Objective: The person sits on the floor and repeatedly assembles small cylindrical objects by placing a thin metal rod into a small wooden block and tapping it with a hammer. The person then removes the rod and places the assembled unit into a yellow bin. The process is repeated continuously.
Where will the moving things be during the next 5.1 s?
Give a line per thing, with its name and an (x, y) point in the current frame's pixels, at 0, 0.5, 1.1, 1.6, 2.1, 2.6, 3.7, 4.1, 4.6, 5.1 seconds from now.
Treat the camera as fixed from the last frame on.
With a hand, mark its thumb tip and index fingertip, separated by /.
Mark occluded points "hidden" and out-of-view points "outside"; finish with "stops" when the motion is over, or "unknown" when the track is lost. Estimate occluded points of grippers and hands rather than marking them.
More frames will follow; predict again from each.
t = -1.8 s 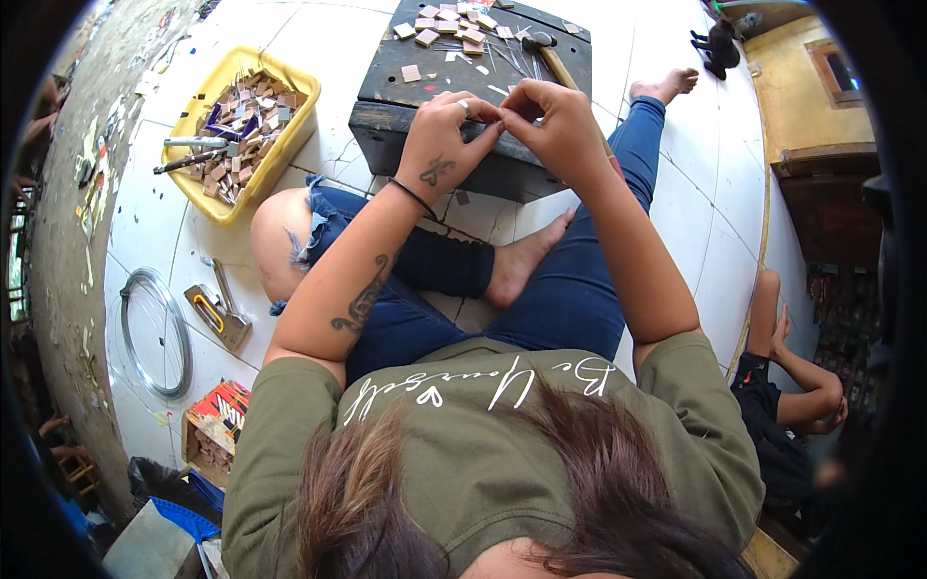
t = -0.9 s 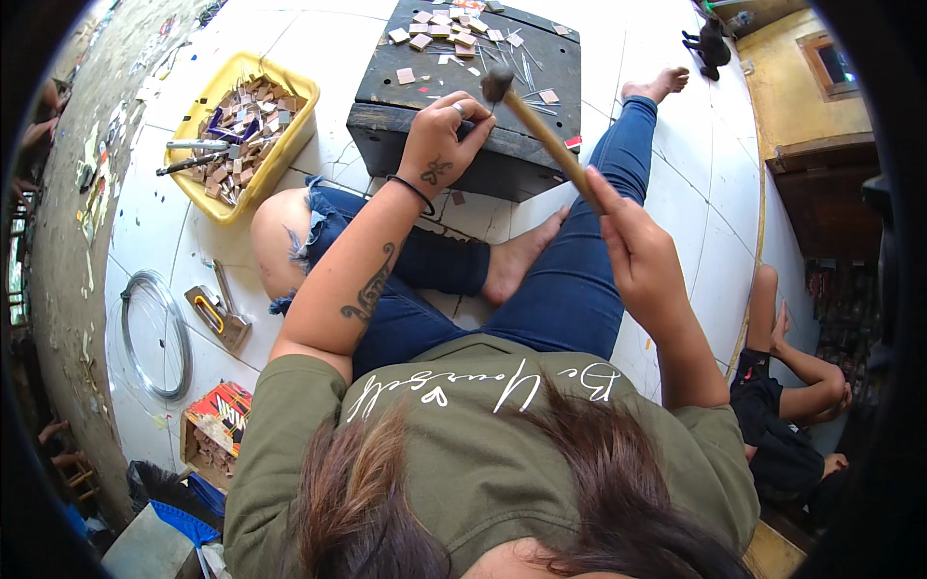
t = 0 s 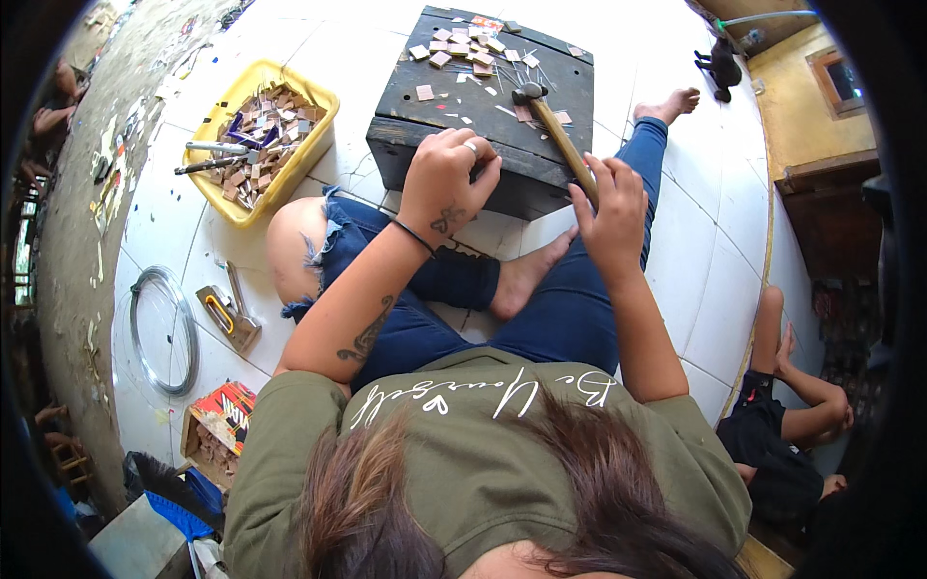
wooden-handled hammer: (565, 145) (557, 129) (557, 129) (557, 129) (571, 135) (583, 141) (582, 141) (597, 154) (573, 191) (559, 191)
small wooden block: (504, 147) (505, 158) (512, 162) (505, 143) (495, 132) (498, 131) (496, 132) (488, 140) (478, 150) (479, 151)
thin metal rod: (508, 140) (508, 156) (520, 157) (521, 122) (495, 121) (502, 123) (499, 124) (497, 135) (494, 147) (497, 149)
left hand: (495, 161)/(487, 164) (504, 168)/(500, 157) (509, 168)/(507, 166) (507, 148)/(500, 135) (500, 135)/(491, 131) (502, 133)/(494, 133) (498, 135)/(492, 136) (504, 145)/(491, 135) (474, 156)/(470, 154) (476, 156)/(473, 151)
right hand: (574, 182)/(588, 150) (518, 150)/(514, 147) (536, 147)/(526, 159) (527, 128)/(531, 130) (493, 117)/(504, 112) (602, 202)/(601, 166) (615, 218)/(611, 168) (616, 225)/(614, 187) (591, 249)/(594, 203) (577, 254)/(575, 209)

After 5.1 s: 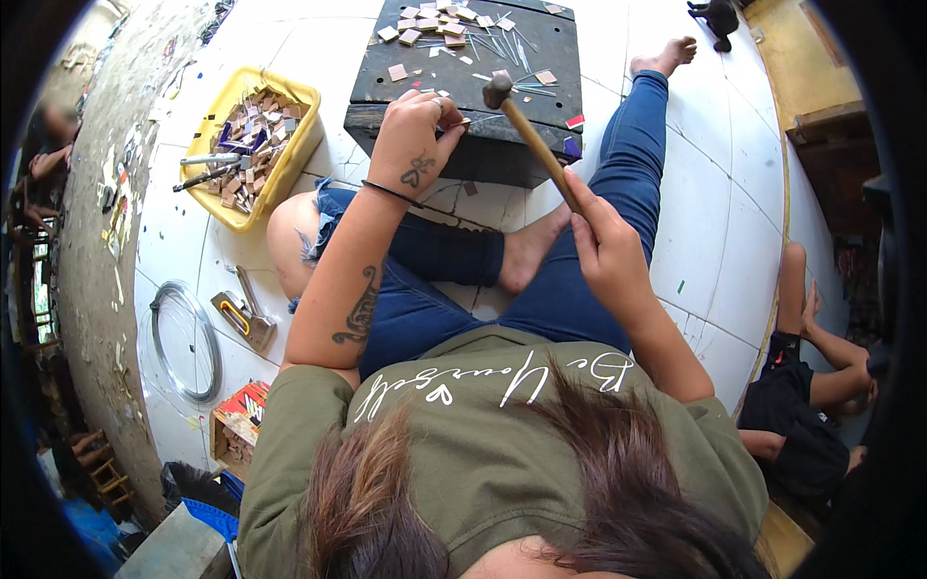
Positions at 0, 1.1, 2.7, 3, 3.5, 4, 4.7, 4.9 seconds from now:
wooden-handled hammer: (545, 153) (586, 133) (566, 118) (553, 121) (553, 120) (563, 102) (544, 49) (514, 23)
small wooden block: (462, 123) (467, 122) (489, 100) (488, 100) (489, 101) (489, 101) hidden hidden
left hand: (460, 129)/(456, 124) (471, 126)/(469, 117) (492, 104)/(485, 105) (492, 106)/(485, 105) (492, 104)/(486, 104) (491, 104)/(486, 103) (238, 163)/(236, 170) (254, 139)/(249, 136)
right hand: (577, 219)/(569, 172) (606, 205)/(607, 159) (613, 200)/(604, 143) (608, 196)/(593, 136) (607, 199)/(591, 139) (605, 177)/(595, 122) (544, 57)/(550, 29) (503, 55)/(513, 39)

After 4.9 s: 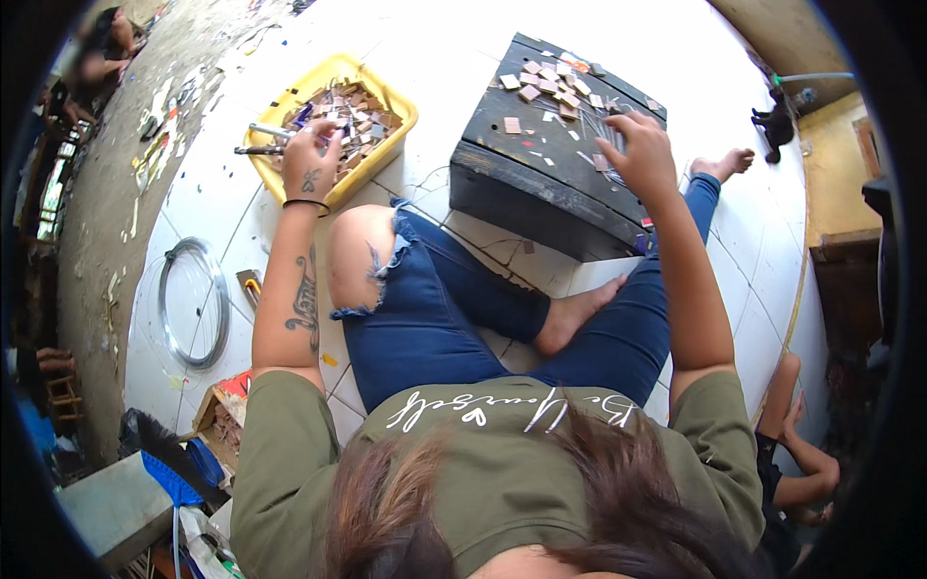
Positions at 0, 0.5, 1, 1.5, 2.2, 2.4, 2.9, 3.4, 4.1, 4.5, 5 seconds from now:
wooden-handled hammer: (620, 111) (620, 111) (620, 111) (620, 111) (620, 111) (620, 111) (646, 170) (651, 206) (654, 214) (644, 188) (637, 189)
small wooden block: hidden hidden (539, 150) (565, 184) (566, 184) (567, 182) (573, 176) (569, 176) (568, 175) (570, 172) (577, 242)
thin metal rod: hidden hidden (596, 126) (582, 171) (571, 178) (572, 176) (579, 167) (576, 167) (574, 168) (574, 164) (584, 232)
left hand: (339, 132)/(334, 127) (530, 96)/(517, 90) (538, 158)/(542, 146) (565, 189)/(560, 183) (564, 189)/(559, 181) (565, 187)/(560, 180) (575, 181)/(569, 179) (571, 180)/(565, 180) (569, 182)/(562, 180) (574, 181)/(570, 179) (576, 244)/(583, 255)
right hand: (601, 137)/(612, 124) (592, 132)/(600, 131) (598, 131)/(600, 134) (583, 163)/(585, 160) (573, 178)/(577, 174) (573, 181)/(576, 176) (659, 207)/(672, 183) (669, 299)/(673, 253) (667, 304)/(673, 258) (660, 237)/(670, 204) (592, 230)/(587, 221)

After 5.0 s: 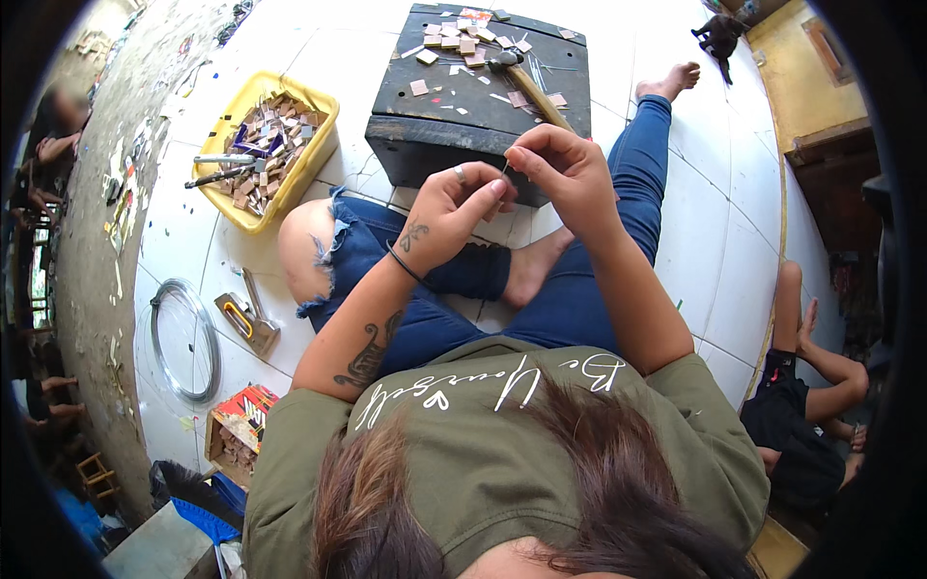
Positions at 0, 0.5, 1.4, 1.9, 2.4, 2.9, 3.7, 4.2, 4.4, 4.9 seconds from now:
wooden-handled hammer: (547, 110) (547, 110) (547, 110) (547, 110) (542, 94) (582, 119) (605, 118) (628, 141) (620, 153) (604, 163)
small wooden block: (503, 179) (507, 186) hidden hidden hidden (491, 119) (488, 123) (497, 132) hidden hidden
thin metal rod: (505, 166) (510, 179) (512, 99) (523, 98) (510, 104) (496, 110) (491, 114) (520, 125) (507, 144) (509, 144)
left hand: (500, 181)/(514, 192) (499, 181)/(504, 222) (510, 127)/(502, 126) (518, 118)/(514, 113) (504, 125)/(501, 124) (491, 128)/(487, 126) (489, 126)/(481, 126) (488, 141)/(495, 132) (486, 153)/(489, 146) (488, 158)/(491, 152)
right hand: (510, 161)/(506, 154) (516, 159)/(503, 174) (525, 93)/(527, 103) (536, 102)/(536, 92) (599, 143)/(592, 122) (621, 210)/(616, 159) (613, 213)/(607, 162) (629, 220)/(626, 179) (619, 228)/(618, 180) (603, 242)/(600, 194)

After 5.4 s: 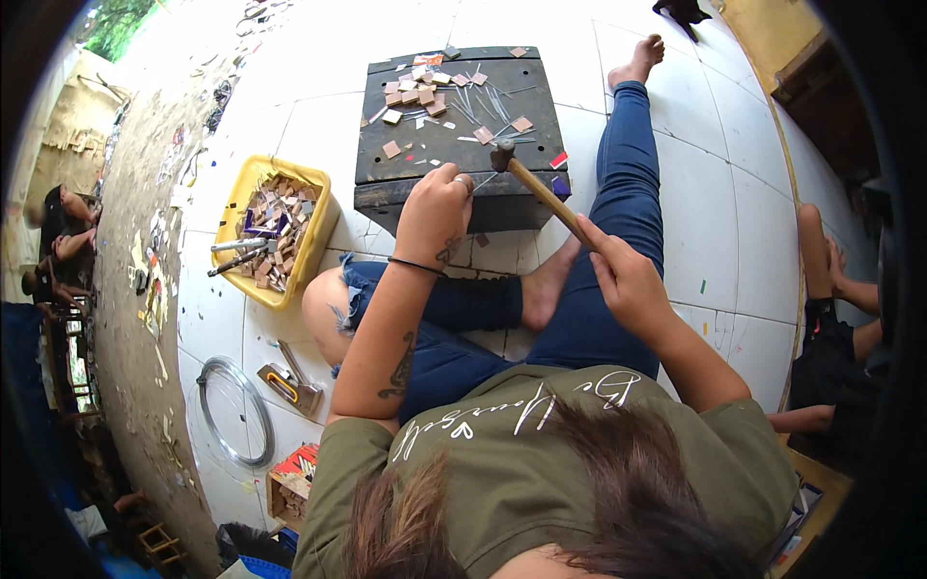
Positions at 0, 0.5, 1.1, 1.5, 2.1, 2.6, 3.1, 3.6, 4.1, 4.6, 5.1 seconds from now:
wooden-handled hammer: (549, 200) (585, 163) (531, 160) (529, 180) (530, 161) (524, 182) (522, 108) (490, 106) (478, 104) (462, 103) (462, 103)
small wooden block: hidden (470, 169) (474, 157) hidden hidden hidden (344, 187) hidden hidden hidden hidden
small wooden block: hidden hidden hidden hidden hidden hidden hidden hidden hidden (454, 150) (470, 171)
thin metal rod: hidden hidden hidden hidden hidden hidden hidden hidden hidden (484, 125) (475, 154)
left hand: (468, 196)/(467, 190) (474, 177)/(473, 168) (476, 160)/(471, 162) (477, 164)/(472, 165) (477, 165)/(473, 164) (476, 165)/(472, 168) (355, 174)/(357, 177) (276, 208)/(260, 200) (432, 101)/(425, 79) (457, 155)/(453, 152) (472, 178)/(462, 173)
right hand: (594, 259)/(578, 217) (623, 228)/(614, 182) (606, 240)/(584, 183) (600, 234)/(572, 182) (602, 235)/(584, 178) (600, 245)/(569, 201) (580, 141)/(569, 109) (545, 127)/(540, 101) (466, 110)/(471, 96) (484, 120)/(486, 121) (473, 148)/(474, 139)

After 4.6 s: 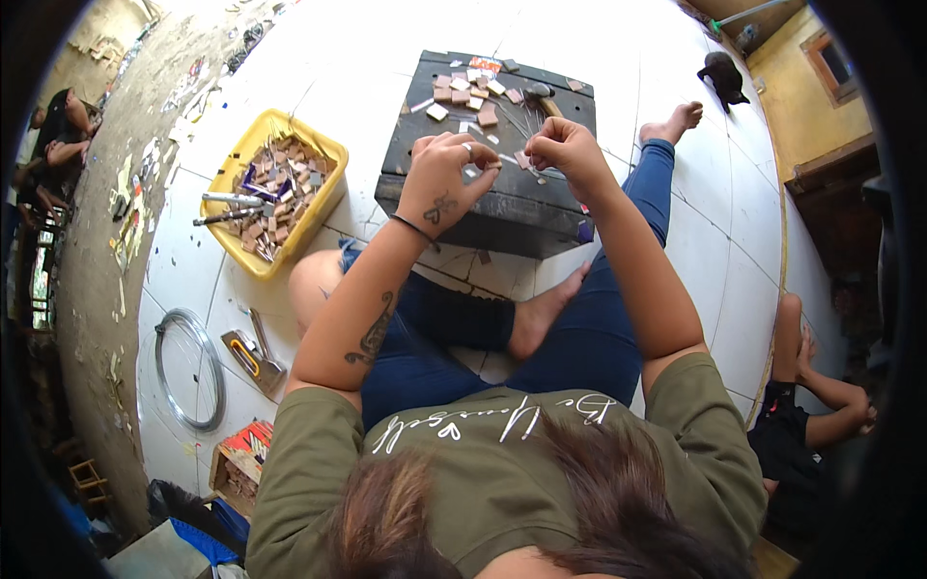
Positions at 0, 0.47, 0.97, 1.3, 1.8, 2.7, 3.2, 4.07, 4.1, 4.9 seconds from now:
wooden-handled hammer: (552, 109) (552, 109) (552, 109) (552, 109) (552, 109) (552, 109) (569, 206) (566, 235) (568, 232) (583, 243)
small wooden block: (492, 165) (501, 190) (502, 190) (502, 191) (503, 190) (504, 177) (503, 175) (502, 177) (503, 176) (493, 205)
thin metal rod: (526, 148) (513, 176) (507, 180) (507, 181) (507, 180) (508, 167) (505, 166) (505, 170) (506, 169) hidden
left hand: (494, 171)/(490, 166) (501, 198)/(492, 190) (502, 198)/(493, 191) (502, 198)/(493, 191) (502, 197)/(494, 192) (504, 183)/(500, 183) (503, 181)/(498, 184) (502, 183)/(497, 185) (502, 184)/(497, 185) (491, 208)/(489, 195)
right hand: (528, 143)/(529, 144) (514, 170)/(517, 160) (511, 173)/(516, 166) (509, 173)/(515, 167) (509, 173)/(514, 166) (587, 171)/(597, 144) (631, 270)/(616, 230) (624, 291)/(615, 248) (621, 291)/(611, 249) (614, 299)/(609, 261)

